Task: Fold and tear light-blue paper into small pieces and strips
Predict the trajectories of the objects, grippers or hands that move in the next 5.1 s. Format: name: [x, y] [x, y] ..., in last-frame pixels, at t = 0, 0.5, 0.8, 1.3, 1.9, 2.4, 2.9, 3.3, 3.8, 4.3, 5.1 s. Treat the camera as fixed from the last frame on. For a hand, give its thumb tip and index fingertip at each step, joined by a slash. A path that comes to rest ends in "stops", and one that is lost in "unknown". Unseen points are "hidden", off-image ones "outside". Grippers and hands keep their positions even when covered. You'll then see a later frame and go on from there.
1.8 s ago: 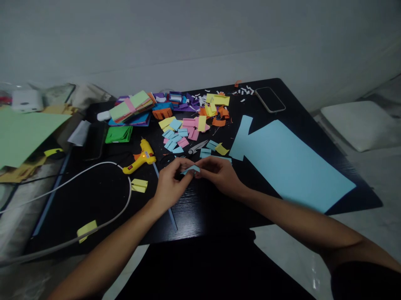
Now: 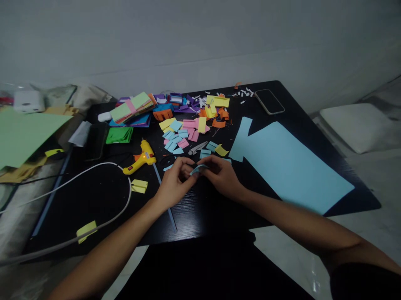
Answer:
small light-blue paper piece: [197, 169] [200, 164] [199, 162] [199, 161] [201, 161] [201, 161] [201, 163] stops
right hand: [198, 169]/[198, 165] [208, 166]/[202, 173] [202, 167]/[199, 165] [200, 168]/[200, 169] [201, 167]/[202, 169] [201, 169]/[200, 170] [200, 171]/[200, 173] [200, 172]/[196, 173] [201, 171]/[196, 171] [199, 171]/[200, 154] [196, 174]/[197, 167]

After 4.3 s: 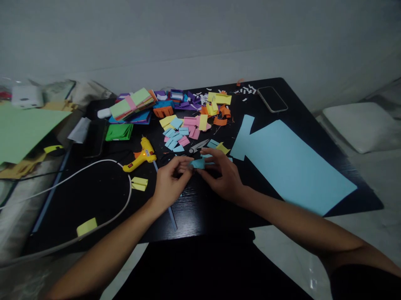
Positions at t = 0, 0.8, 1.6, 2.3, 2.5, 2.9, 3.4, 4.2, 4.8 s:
left hand: [192, 167]/[194, 161] [195, 169]/[196, 163] [196, 169]/[195, 172] [194, 168]/[195, 172] [194, 169]/[196, 171] [197, 171]/[198, 165] [197, 171]/[198, 165] [196, 171]/[197, 167] [193, 169]/[194, 166]
right hand: [199, 170]/[201, 153] [197, 172]/[198, 165] [194, 170]/[198, 169] [195, 172]/[198, 168] stops

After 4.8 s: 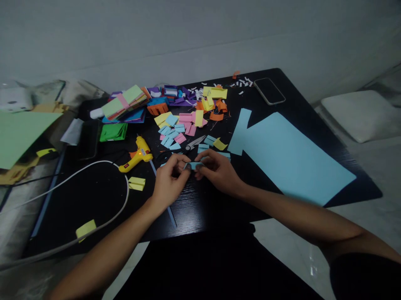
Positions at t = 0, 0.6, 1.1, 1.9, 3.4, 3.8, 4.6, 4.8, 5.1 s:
right hand: [196, 168]/[196, 162] [204, 161]/[196, 163] [194, 164]/[197, 158] [193, 164]/[195, 163] [194, 165]/[194, 163] [194, 165]/[193, 162] [195, 161]/[191, 161] [193, 166]/[192, 160] [194, 161]/[196, 160]

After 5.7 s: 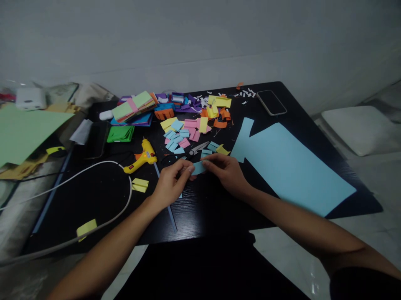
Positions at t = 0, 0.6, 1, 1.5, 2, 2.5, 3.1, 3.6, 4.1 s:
small light-blue paper piece: [198, 168] [200, 171] [199, 176] [198, 177] [198, 177] [200, 174] [197, 171] [202, 166] [197, 166]
right hand: [201, 163]/[201, 161] [200, 168]/[203, 161] [198, 171]/[199, 168] [202, 171]/[197, 169] [197, 173]/[199, 167] [197, 170]/[197, 169] [197, 170]/[198, 170] [197, 171]/[200, 167] [200, 167]/[201, 164]

